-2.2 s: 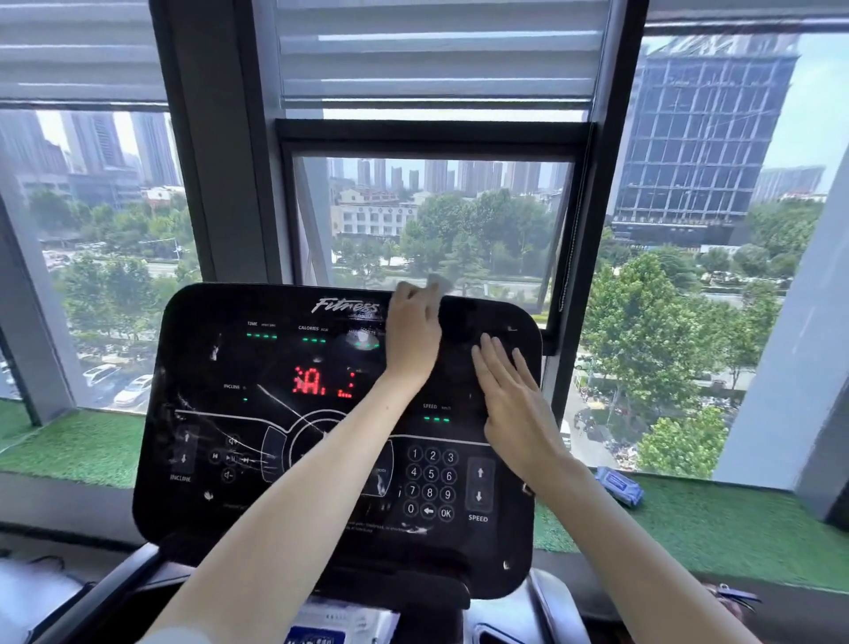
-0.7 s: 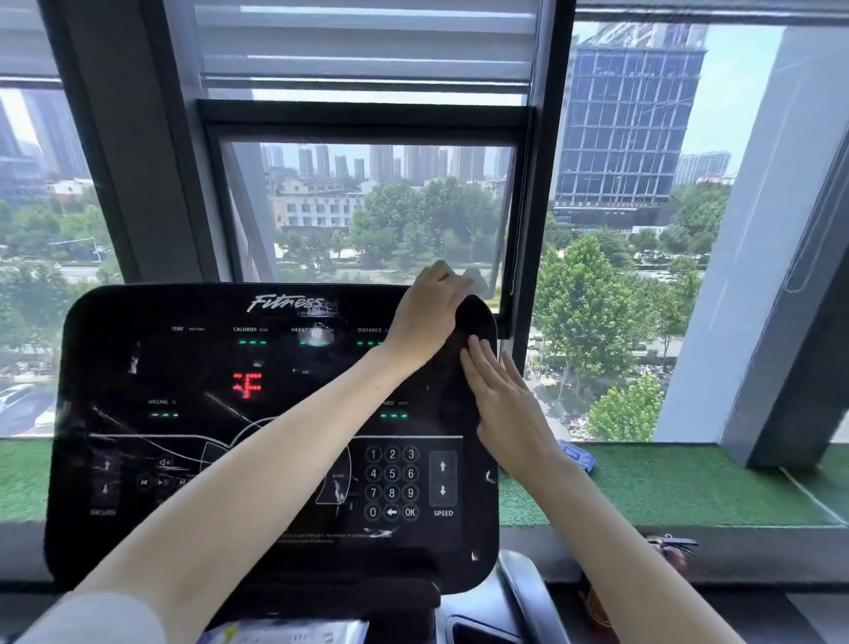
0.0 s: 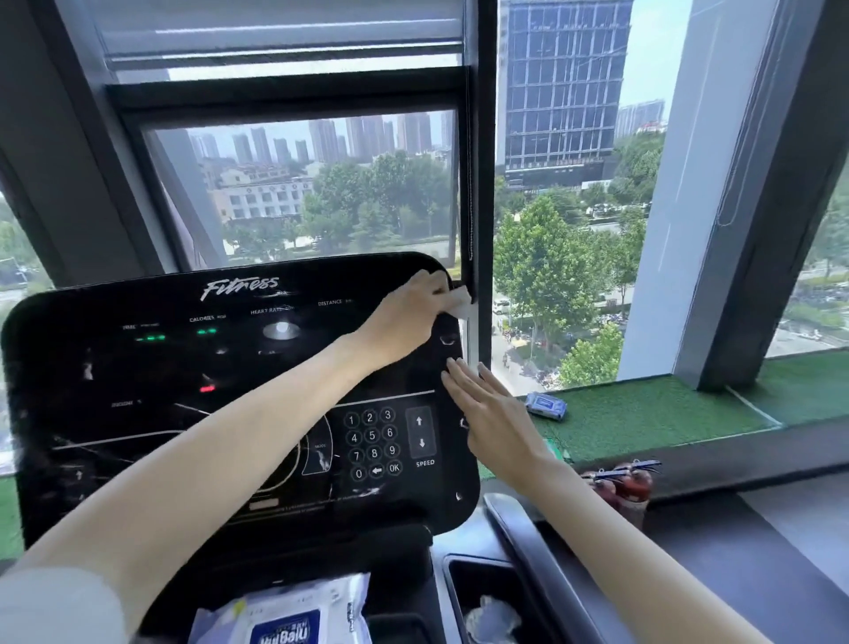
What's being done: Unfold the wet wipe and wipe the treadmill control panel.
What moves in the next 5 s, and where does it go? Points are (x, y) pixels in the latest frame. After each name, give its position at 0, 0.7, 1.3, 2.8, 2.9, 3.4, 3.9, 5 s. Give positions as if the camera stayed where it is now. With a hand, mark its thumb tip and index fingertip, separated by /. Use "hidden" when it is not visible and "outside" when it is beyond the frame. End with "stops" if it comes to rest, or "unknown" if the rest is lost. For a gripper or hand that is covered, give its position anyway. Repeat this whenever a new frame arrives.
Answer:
white wet wipe: (459, 301) (455, 297) (391, 259) (55, 564) (71, 586) (171, 452) (406, 404) (464, 351)
left hand: (430, 306)/(462, 295) (423, 298)/(458, 289) (370, 288)/(391, 248) (13, 582)/(62, 551) (21, 610)/(76, 578) (159, 463)/(186, 435) (410, 397)/(403, 379) (438, 360)/(469, 353)
right hand: (483, 424)/(450, 375) (481, 422)/(451, 374) (424, 404)/(409, 349) (91, 591)/(88, 534) (88, 600)/(94, 546) (195, 460)/(194, 439) (406, 372)/(418, 357) (467, 426)/(449, 381)

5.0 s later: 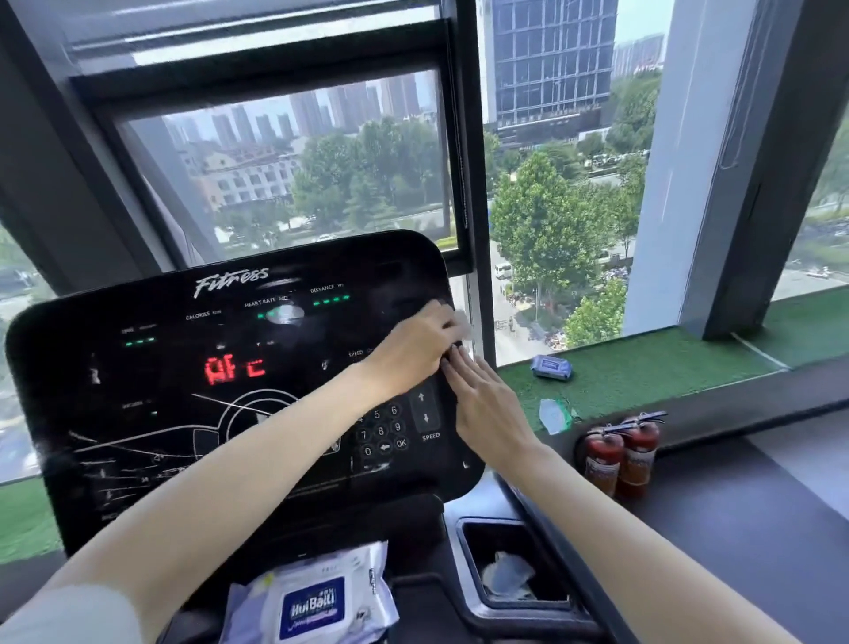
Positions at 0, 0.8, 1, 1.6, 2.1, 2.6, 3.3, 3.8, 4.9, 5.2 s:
white wet wipe: (460, 325) (460, 336) (440, 286) (452, 309) (458, 322) (472, 381) (452, 348) (473, 379) (472, 480) (463, 490)
left hand: (436, 337)/(466, 327) (432, 339)/(465, 334) (414, 310)/(451, 290) (426, 326)/(459, 314) (422, 340)/(460, 326) (437, 377)/(479, 375) (432, 370)/(455, 358) (447, 391)/(476, 385) (438, 473)/(468, 485) (432, 481)/(456, 492)
right hand: (469, 399)/(449, 356) (473, 413)/(453, 364) (474, 419)/(453, 363) (491, 475)/(465, 413) (491, 482)/(467, 418) (491, 481)/(467, 418) (494, 509)/(465, 437) (490, 502)/(464, 432) (510, 495)/(509, 439) (506, 491)/(504, 435)

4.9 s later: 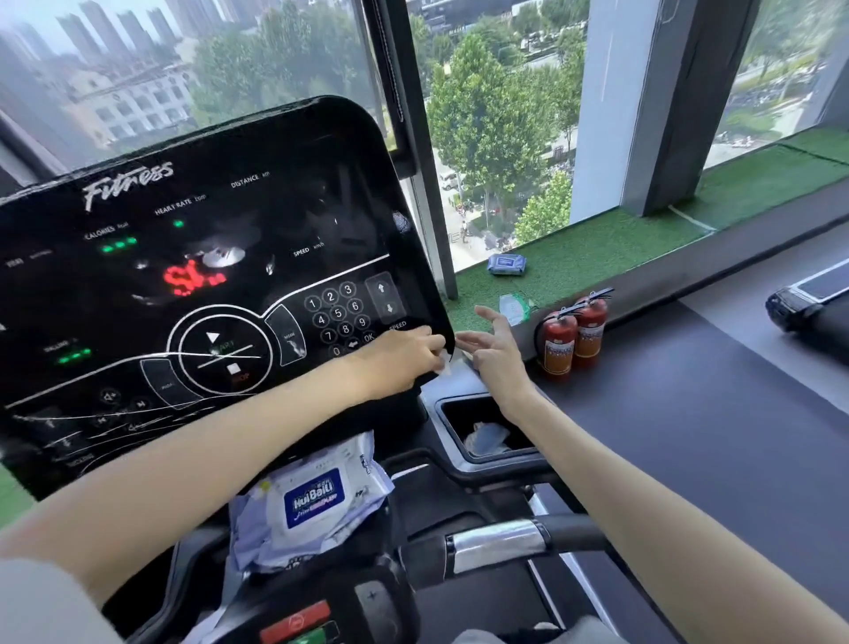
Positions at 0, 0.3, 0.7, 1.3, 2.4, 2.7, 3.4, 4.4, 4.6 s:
white wet wipe: (443, 359) (437, 369) (433, 360) (281, 421) (58, 538) outside outside (55, 324) (31, 338)
left hand: (410, 358)/(440, 364) (405, 366)/(430, 372) (390, 361)/(432, 357) (234, 436)/(287, 417) (14, 570)/(30, 563) outside (18, 325)/outside (51, 369)/(51, 317) (54, 379)/(32, 328)
right hand: (481, 365)/(474, 316) (477, 362)/(468, 313) (474, 361)/(466, 311) (312, 430)/(275, 383) (184, 471)/(159, 461) (136, 413)/(101, 400) (197, 363)/(139, 309) (203, 365)/(140, 308) (205, 365)/(140, 307)

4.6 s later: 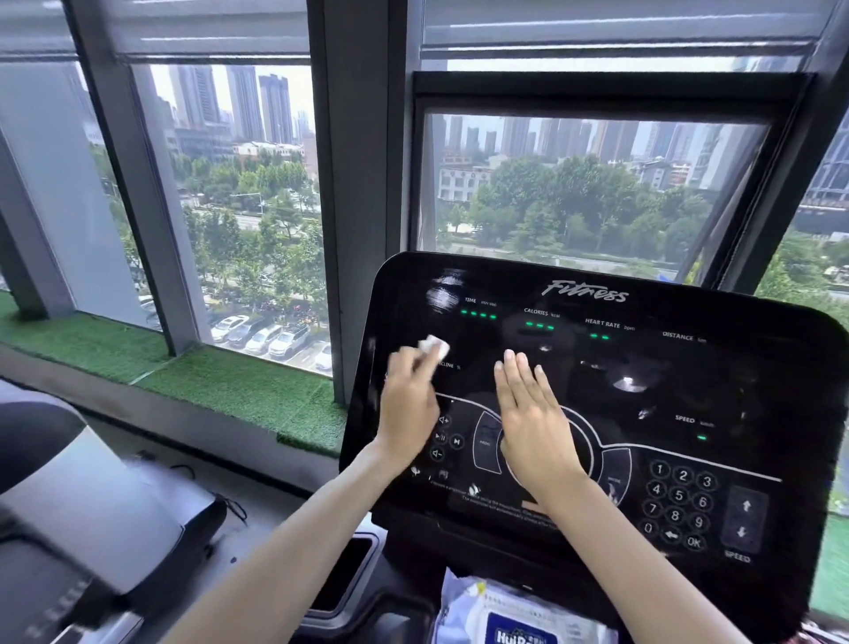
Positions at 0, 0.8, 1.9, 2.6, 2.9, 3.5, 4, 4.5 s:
white wet wipe: (434, 348) (458, 325) (549, 337) (552, 393) (489, 365) (465, 323) (574, 350) (598, 334)
left hand: (420, 382)/(441, 343) (439, 353)/(458, 315) (522, 363)/(559, 333) (510, 413)/(553, 385) (470, 400)/(493, 359) (465, 361)/(479, 319) (539, 371)/(581, 348) (569, 368)/(612, 336)
right hand: (518, 446)/(511, 373) (564, 439)/(535, 370) (610, 478)/(590, 402) (605, 482)/(589, 403) (603, 477)/(590, 401) (603, 475)/(588, 399) (609, 469)/(589, 396) (715, 485)/(711, 402)

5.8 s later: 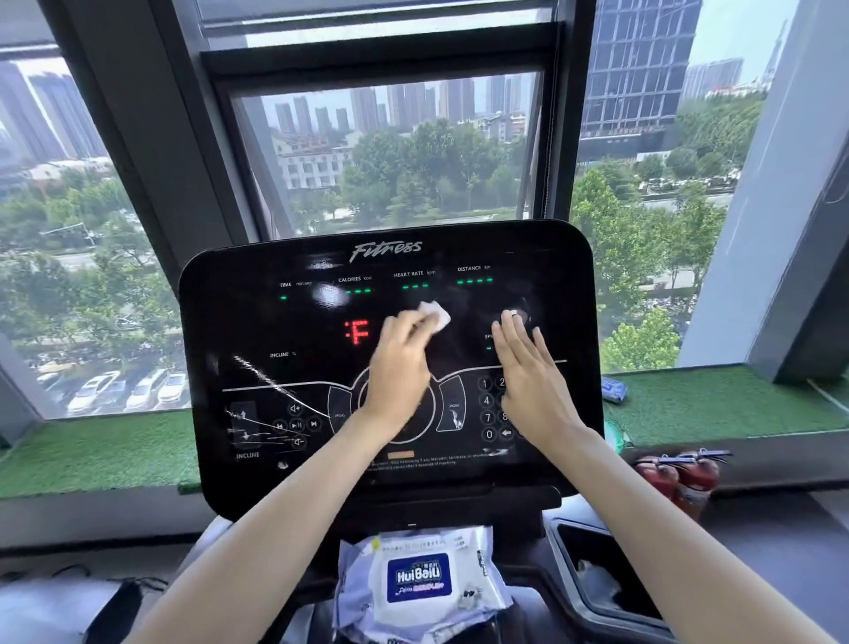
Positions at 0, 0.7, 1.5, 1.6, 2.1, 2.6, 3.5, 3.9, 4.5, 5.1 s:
white wet wipe: (435, 315) (393, 269) (516, 256) (548, 303) (530, 298) (470, 308) (425, 333) (378, 265) (557, 330) (450, 386)
left hand: (416, 349)/(441, 319) (391, 307)/(401, 268) (492, 278)/(526, 259) (516, 318)/(555, 306) (499, 313)/(536, 300) (456, 352)/(483, 309) (390, 358)/(426, 333) (374, 301)/(381, 258) (526, 343)/(567, 329) (442, 396)/(455, 361)
right hand: (522, 382)/(502, 318) (520, 397)/(502, 329) (564, 416)/(550, 367) (563, 417)/(549, 371) (570, 407)/(551, 370) (546, 413)/(538, 351) (486, 418)/(470, 363) (500, 396)/(490, 347) (572, 434)/(564, 372) (459, 416)/(464, 384)

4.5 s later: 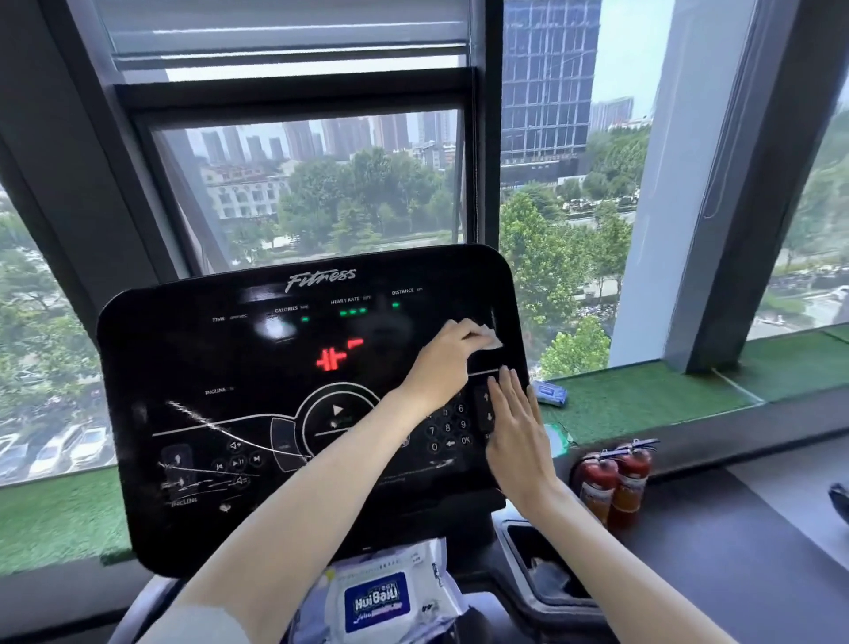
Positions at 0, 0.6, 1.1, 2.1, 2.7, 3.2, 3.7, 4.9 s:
white wet wipe: (487, 339) (392, 401) (261, 468) (244, 482) (239, 490) (221, 501) (217, 501) (209, 433)
left hand: (461, 353)/(496, 337) (385, 411)/(395, 377) (240, 469)/(225, 449) (215, 464)/(218, 475) (214, 466)/(229, 474) (206, 502)/(196, 476) (225, 522)/(217, 484) (202, 445)/(214, 421)
right hand: (508, 433)/(496, 377) (402, 428)/(405, 397) (257, 463)/(263, 467) (289, 462)/(280, 469) (252, 469)/(248, 471) (245, 477)/(253, 430) (234, 481)/(233, 478) (303, 567)/(288, 510)

